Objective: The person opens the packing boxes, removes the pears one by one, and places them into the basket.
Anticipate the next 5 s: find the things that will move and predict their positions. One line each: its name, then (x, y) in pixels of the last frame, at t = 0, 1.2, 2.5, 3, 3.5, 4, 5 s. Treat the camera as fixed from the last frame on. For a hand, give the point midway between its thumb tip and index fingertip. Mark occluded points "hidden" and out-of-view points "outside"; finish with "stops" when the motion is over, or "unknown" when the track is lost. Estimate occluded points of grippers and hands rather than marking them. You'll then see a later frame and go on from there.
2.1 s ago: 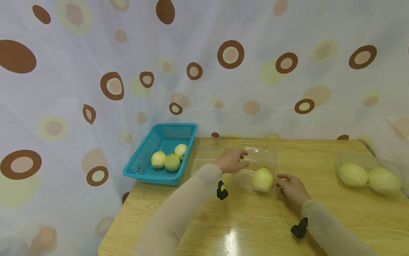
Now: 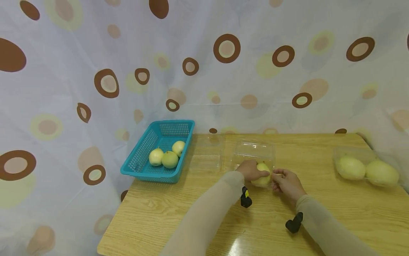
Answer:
yellow pear: (262, 175) (260, 168) (228, 143) (208, 133) (181, 133) (163, 141) (161, 145)
left hand: (266, 170) (264, 161) (233, 137) (213, 128) (186, 127) (169, 135) (166, 140)

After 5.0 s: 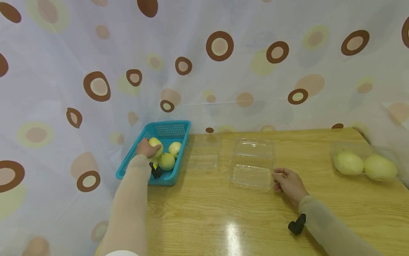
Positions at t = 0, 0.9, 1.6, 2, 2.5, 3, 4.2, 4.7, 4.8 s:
yellow pear: (156, 147) (165, 147) (160, 155) stops
open clear plastic clamshell box: (253, 165) (252, 165) (252, 164) (252, 165) (254, 165) (256, 164) (276, 163) (280, 159) (282, 157)
left hand: (161, 142) (170, 143) (177, 136) (207, 141) (235, 167) (244, 183) (261, 171) (263, 163) (263, 161)
right hand: (275, 170) (275, 170) (275, 170) (275, 170) (274, 170) (276, 171) (289, 168) stops

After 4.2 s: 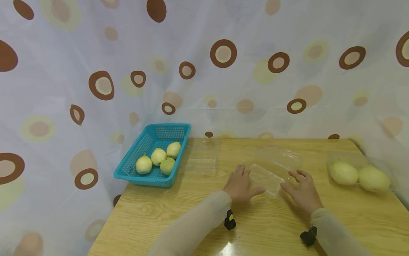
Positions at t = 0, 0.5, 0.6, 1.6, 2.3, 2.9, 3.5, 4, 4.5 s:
open clear plastic clamshell box: (273, 169) (278, 165) (280, 164) (286, 154) (286, 152) (286, 151) (288, 150) stops
left hand: (259, 176) (261, 168) (261, 166) (269, 161) (269, 160) (268, 160) (268, 159) (274, 156) (291, 163)
right hand: (286, 175) (285, 174) (285, 173) (283, 160) (281, 155) (281, 154) (282, 153) (288, 151) (335, 152)

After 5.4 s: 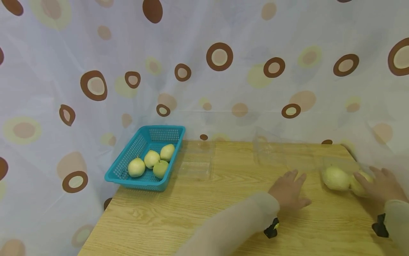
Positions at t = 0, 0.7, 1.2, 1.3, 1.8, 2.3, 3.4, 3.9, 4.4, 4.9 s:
clear plastic box with two pears: (350, 180) (350, 182) (349, 188) (348, 188) (343, 193) (331, 193) (287, 191) (269, 190) (258, 190) (251, 189)
left hand: (310, 186) (319, 192) (333, 200) (334, 202) (333, 201) (324, 197) (283, 192) (265, 191) (253, 191) (247, 190)
right hand: (364, 169) (362, 170) (362, 177) (361, 178) (353, 182) (340, 182) (294, 179) (276, 179) (266, 179) (259, 178)

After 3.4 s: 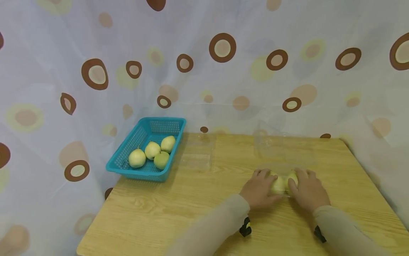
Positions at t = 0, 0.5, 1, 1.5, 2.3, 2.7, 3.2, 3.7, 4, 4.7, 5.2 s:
clear plastic box with two pears: (286, 183) (269, 182) (258, 182) (251, 181) (241, 179) (239, 178) (237, 177) stops
left hand: (282, 184) (264, 183) (253, 182) (247, 182) (237, 181) (235, 180) (233, 180) (232, 178) (230, 174) (215, 187) (243, 193)
right hand: (293, 172) (276, 171) (266, 171) (259, 171) (249, 171) (247, 170) (245, 169) (246, 168) (251, 167) (260, 183) (261, 190)

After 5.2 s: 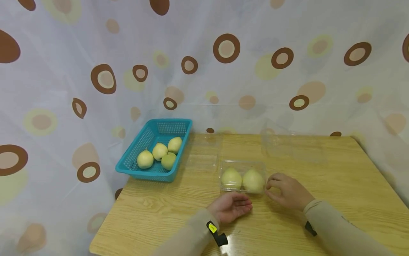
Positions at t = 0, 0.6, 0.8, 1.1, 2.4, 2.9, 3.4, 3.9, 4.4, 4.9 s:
left hand: (249, 193) (256, 190) stops
right hand: (268, 190) (266, 190) (267, 190) (267, 190) (268, 186) (268, 186) (269, 182) (268, 183) (267, 183) (266, 180)

